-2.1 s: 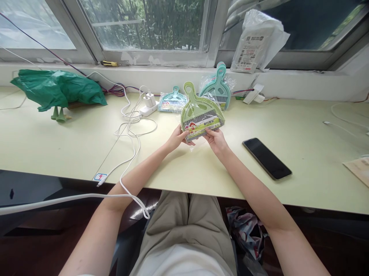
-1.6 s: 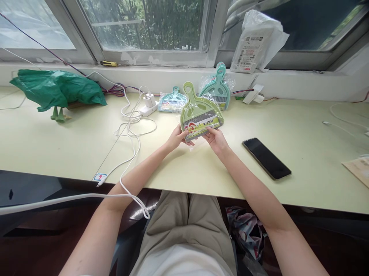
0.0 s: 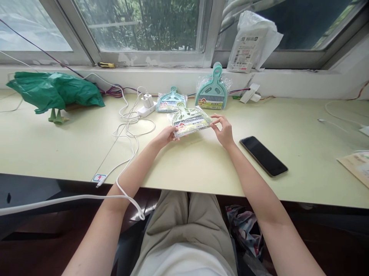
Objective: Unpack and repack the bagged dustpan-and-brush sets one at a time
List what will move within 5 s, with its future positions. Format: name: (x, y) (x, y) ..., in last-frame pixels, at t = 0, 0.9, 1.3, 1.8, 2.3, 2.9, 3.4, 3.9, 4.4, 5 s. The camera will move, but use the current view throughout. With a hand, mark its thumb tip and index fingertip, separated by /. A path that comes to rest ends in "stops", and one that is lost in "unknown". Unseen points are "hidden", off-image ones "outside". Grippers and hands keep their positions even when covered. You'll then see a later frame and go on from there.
bagged green dustpan-and-brush set: (190, 120) (193, 120) (194, 119) (196, 122) (198, 122) (195, 122) (194, 123) (192, 121) stops
left hand: (179, 130)/(183, 130) (185, 134)/(187, 131) (186, 133)/(187, 131) (186, 126)/(174, 115) (192, 135)/(192, 125) (185, 127)/(186, 126) (185, 128)/(186, 129) (182, 131)/(174, 118) (183, 132)/(180, 126) (183, 127)/(180, 122)
right hand: (211, 124)/(212, 126) (212, 123)/(213, 123) (215, 121)/(217, 123) (216, 125)/(217, 126) (217, 125)/(218, 126) (210, 123)/(207, 123) (205, 127)/(207, 129) stops

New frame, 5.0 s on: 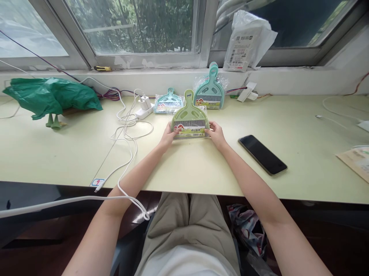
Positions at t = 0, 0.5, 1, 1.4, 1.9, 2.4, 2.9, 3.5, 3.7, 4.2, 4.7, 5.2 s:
bagged green dustpan-and-brush set: (190, 120) (191, 119) (191, 119) (191, 120) (190, 120) (210, 103) (206, 93) (209, 94) stops
light blue dustpan: (169, 102) (169, 102) (169, 102) (169, 102) (169, 102) (169, 102) (169, 102) (169, 102) (169, 102) (169, 102) (167, 107) (181, 121)
light blue hand brush: (170, 100) (170, 100) (170, 100) (170, 100) (170, 100) (170, 100) (170, 100) (170, 100) (170, 100) (170, 100) (168, 106) (181, 120)
colorful paper label: (168, 109) (168, 109) (168, 109) (168, 109) (168, 109) (168, 109) (168, 109) (168, 109) (168, 109) (168, 109) (167, 113) (180, 126)
clear plastic bag: (168, 103) (168, 103) (168, 103) (168, 103) (168, 103) (168, 103) (168, 103) (168, 103) (168, 103) (168, 103) (168, 109) (182, 122)
left hand: (181, 128)/(178, 123) (186, 131)/(179, 124) (184, 130)/(178, 125) (184, 131)/(179, 125) (178, 134)/(179, 123) (172, 130)/(176, 127) (171, 129)/(176, 130) (172, 129)/(177, 131) (172, 129)/(177, 131) (168, 128)/(173, 128) (163, 126)/(167, 125) (163, 120)/(165, 124)
right hand: (203, 129)/(205, 123) (204, 128)/(206, 123) (205, 129)/(206, 123) (198, 132)/(206, 122) (203, 131)/(204, 122) (221, 115)/(225, 108) (218, 105)/(220, 102) (221, 106)/(224, 104) (221, 104)/(228, 102) (177, 113)/(180, 108) (182, 117)/(179, 118) (200, 130)/(198, 132)

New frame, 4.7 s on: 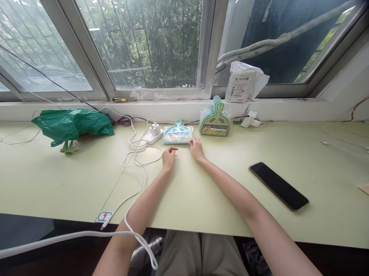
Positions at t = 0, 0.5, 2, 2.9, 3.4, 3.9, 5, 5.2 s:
light blue dustpan: (178, 134) (192, 149) (197, 146) (201, 147) (203, 152) (201, 154) (197, 156) (196, 156)
light blue hand brush: (178, 133) (192, 147) (196, 145) (199, 146) (201, 150) (199, 153) (195, 154) (194, 155)
colorful paper label: (177, 139) (191, 153) (204, 153) (207, 157) (210, 156) (208, 159) (212, 156) (211, 159)
clear plastic bag: (178, 135) (192, 149) (198, 146) (201, 149) (199, 152) (190, 151) (169, 152) (169, 152)
left hand: (173, 152)/(177, 151) (173, 146)/(174, 149) (191, 162)/(185, 149) (192, 163)/(187, 149) (186, 153)/(186, 150) (181, 150)/(181, 149) (186, 149)/(188, 149) (183, 148)/(186, 150)
right hand: (191, 143)/(188, 144) (212, 158)/(210, 160) (211, 159)/(208, 158) (213, 154)/(214, 152) (214, 154)/(216, 150) (212, 155)/(214, 151) (214, 153)/(211, 158) (214, 154)/(214, 164)

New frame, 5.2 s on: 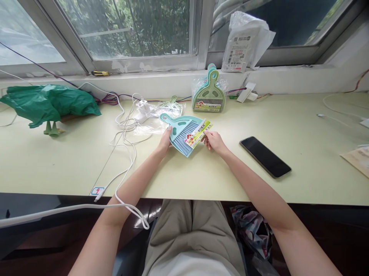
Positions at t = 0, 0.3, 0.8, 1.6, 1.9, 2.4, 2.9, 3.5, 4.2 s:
light blue dustpan: (186, 133) (188, 138) (190, 144) (187, 147) (183, 147) (177, 148) (177, 148) (177, 148) (183, 144)
light blue hand brush: (184, 132) (186, 136) (189, 142) (208, 142) (214, 143) (213, 142) (214, 142) (213, 143) (212, 136)
colorful paper label: (198, 133) (215, 131) (245, 127) stops
left hand: (171, 125)/(176, 127) (175, 127)/(180, 130) (182, 130)/(187, 135) (179, 133)/(180, 138) (174, 138)/(174, 139) (170, 132)/(171, 134) (164, 129)/(166, 132) (169, 130)/(167, 134) (171, 136)/(168, 139)
right hand: (204, 130)/(203, 140) (235, 127)/(229, 126) (201, 134)/(197, 134) unknown

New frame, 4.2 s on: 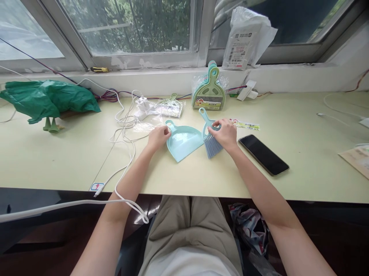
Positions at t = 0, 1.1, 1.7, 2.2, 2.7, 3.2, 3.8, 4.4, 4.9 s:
light blue dustpan: (183, 141) (203, 144) (204, 144) (203, 143) (201, 143) (197, 137) (184, 124) (180, 123) (187, 128)
light blue hand brush: (212, 134) (201, 143) (202, 143) (202, 143) (200, 141) (196, 135) (183, 123) (179, 122) (185, 125)
colorful paper label: (245, 125) (245, 125) (245, 125) (245, 125) (245, 125) (245, 125) (227, 125) (208, 132) (195, 131)
left hand: (170, 133)/(168, 137) (183, 141)/(188, 139) (181, 142)/(187, 141) (181, 142)/(184, 143) (183, 133)/(185, 124) (191, 140)/(188, 127) (171, 123)/(174, 124) (175, 127)/(171, 121) (185, 132)/(181, 124)
right hand: (209, 128)/(212, 128) (195, 141)/(197, 140) (196, 141)/(196, 140) (195, 142)/(196, 141) (195, 136)/(197, 135) (205, 125)/(203, 127) (219, 129)/(222, 127) (208, 128)/(209, 127) (192, 132)/(196, 120)

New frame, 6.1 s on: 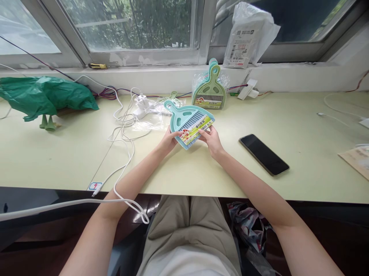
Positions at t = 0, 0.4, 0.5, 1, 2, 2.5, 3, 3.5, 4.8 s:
left hand: (185, 133)/(182, 120) (185, 135)/(181, 123) (185, 135)/(181, 123) (184, 134)/(180, 121) (184, 134)/(179, 120) (185, 135)/(180, 120) (185, 135)/(181, 121) (184, 135)/(181, 120) (167, 131)/(171, 132)

